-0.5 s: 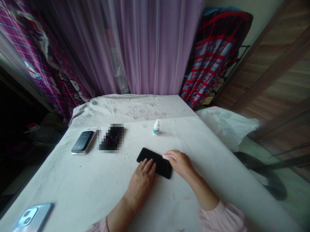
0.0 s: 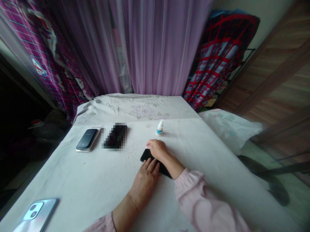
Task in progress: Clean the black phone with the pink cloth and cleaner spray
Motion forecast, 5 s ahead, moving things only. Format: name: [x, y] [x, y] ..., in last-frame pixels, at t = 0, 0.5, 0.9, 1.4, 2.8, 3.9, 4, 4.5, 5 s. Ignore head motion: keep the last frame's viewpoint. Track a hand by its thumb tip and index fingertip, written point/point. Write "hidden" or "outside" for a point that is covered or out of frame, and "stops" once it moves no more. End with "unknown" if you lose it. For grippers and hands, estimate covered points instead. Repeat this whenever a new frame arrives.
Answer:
black phone: [157, 162] [161, 157] [159, 158] [160, 160] [161, 161] [164, 157] [164, 157] [161, 156] [161, 156]
pink cloth: [148, 147] [173, 146] [170, 150] [172, 150] [166, 149] [152, 152] [151, 151] [163, 148] [174, 146]
left hand: [157, 173]/[160, 164] [157, 165]/[162, 161] [153, 168]/[147, 151] [154, 172]/[148, 153] [155, 177]/[150, 158] [154, 164]/[151, 151] stops
right hand: [149, 146]/[146, 148] [169, 144]/[167, 144] [173, 152]/[168, 147] [175, 153]/[170, 147] [166, 149]/[164, 150] [154, 152]/[151, 151] [155, 151]/[152, 151] [165, 147]/[162, 148] [175, 146]/[172, 147]

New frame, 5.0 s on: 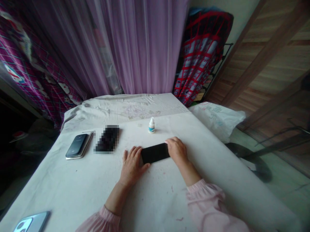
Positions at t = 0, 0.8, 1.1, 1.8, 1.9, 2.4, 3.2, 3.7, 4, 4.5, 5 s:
pink cloth: [167, 142] [162, 144] [158, 147] [145, 162] [145, 163] [147, 166] [166, 156] [162, 158] [172, 156] [167, 144] [172, 147]
left hand: [147, 163]/[144, 148] [146, 165]/[143, 150] [146, 166]/[143, 150] [147, 166]/[144, 151] [148, 167]/[144, 151] [150, 168]/[144, 151] [148, 168]/[145, 150] [147, 167]/[144, 150] [147, 165]/[144, 147] [149, 162]/[145, 146] [150, 163]/[145, 147]
right hand: [167, 142]/[165, 143] [163, 144]/[161, 145] [161, 148]/[157, 147] [146, 161]/[143, 165] [146, 159]/[144, 162] [148, 164]/[145, 168] [166, 155]/[164, 158] [164, 157]/[161, 160] [174, 154]/[171, 156] [168, 144]/[166, 145] [173, 147]/[169, 148]

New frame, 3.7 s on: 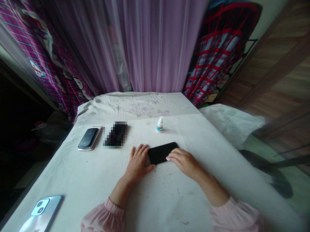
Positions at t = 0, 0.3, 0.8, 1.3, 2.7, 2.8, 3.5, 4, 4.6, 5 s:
pink cloth: [169, 159] [179, 157] [175, 145] [179, 148] [157, 146] [159, 146] [164, 146] [155, 148] [151, 147] [170, 146]
right hand: [171, 157]/[168, 160] [182, 155]/[178, 157] [176, 144]/[174, 146] [180, 148]/[176, 148] [159, 144]/[156, 146] [162, 144]/[159, 146] [165, 144]/[162, 147] [156, 146]/[153, 148] [154, 146]/[151, 148] [170, 144]/[167, 146]

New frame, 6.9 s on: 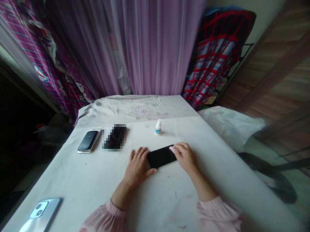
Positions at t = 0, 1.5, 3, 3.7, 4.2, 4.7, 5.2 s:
pink cloth: [173, 150] [160, 151] [174, 152] [174, 156] [158, 162] [157, 163] [179, 155]
left hand: [157, 170]/[150, 151] [155, 169]/[150, 152] [155, 169]/[150, 151] [154, 169]/[150, 151] [154, 169]/[149, 152] [153, 168]/[150, 150] [149, 164]/[149, 148]
right hand: [173, 148]/[172, 148] [161, 151]/[159, 150] [175, 152]/[172, 151] [175, 156]/[172, 155] [161, 164]/[157, 162] [161, 163]/[158, 161] [182, 154]/[178, 153]

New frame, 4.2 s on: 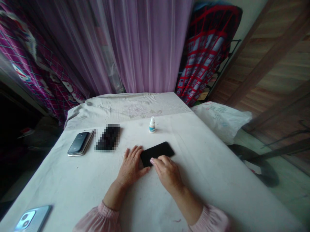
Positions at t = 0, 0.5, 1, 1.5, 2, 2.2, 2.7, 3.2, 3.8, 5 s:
black phone: [157, 155] [157, 154] [156, 152] [152, 155] [150, 155] [152, 156] [154, 158] stops
pink cloth: [153, 160] [152, 161] [174, 152] [164, 157] [168, 150] [166, 142] [162, 147] [160, 147] [154, 149] [148, 152]
left hand: [149, 167]/[144, 150] [148, 166]/[144, 149] [144, 163]/[144, 147] [138, 155]/[138, 152] [148, 165]/[139, 151] [147, 166]/[140, 152] [147, 169]/[143, 152] stops
right hand: [155, 162]/[152, 160] [156, 161]/[153, 159] [176, 151]/[172, 150] [165, 157]/[162, 159] [169, 149]/[165, 149] [166, 142]/[164, 141] [161, 146]/[159, 148] [160, 147]/[158, 149] [155, 150]/[152, 150] [151, 153]/[148, 152]

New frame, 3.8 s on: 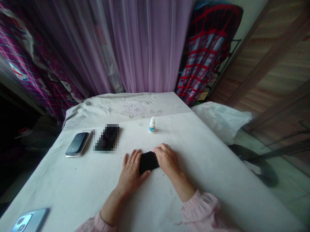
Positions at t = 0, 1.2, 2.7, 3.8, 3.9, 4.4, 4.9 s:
pink cloth: [154, 150] [148, 153] [163, 151] [171, 158] [170, 160] [151, 170] [160, 165]
right hand: [155, 151]/[152, 151] [151, 153]/[148, 153] [164, 152]/[161, 151] [175, 158]/[169, 159] [173, 160]/[167, 161] [154, 169]/[151, 171] [162, 165]/[160, 168]

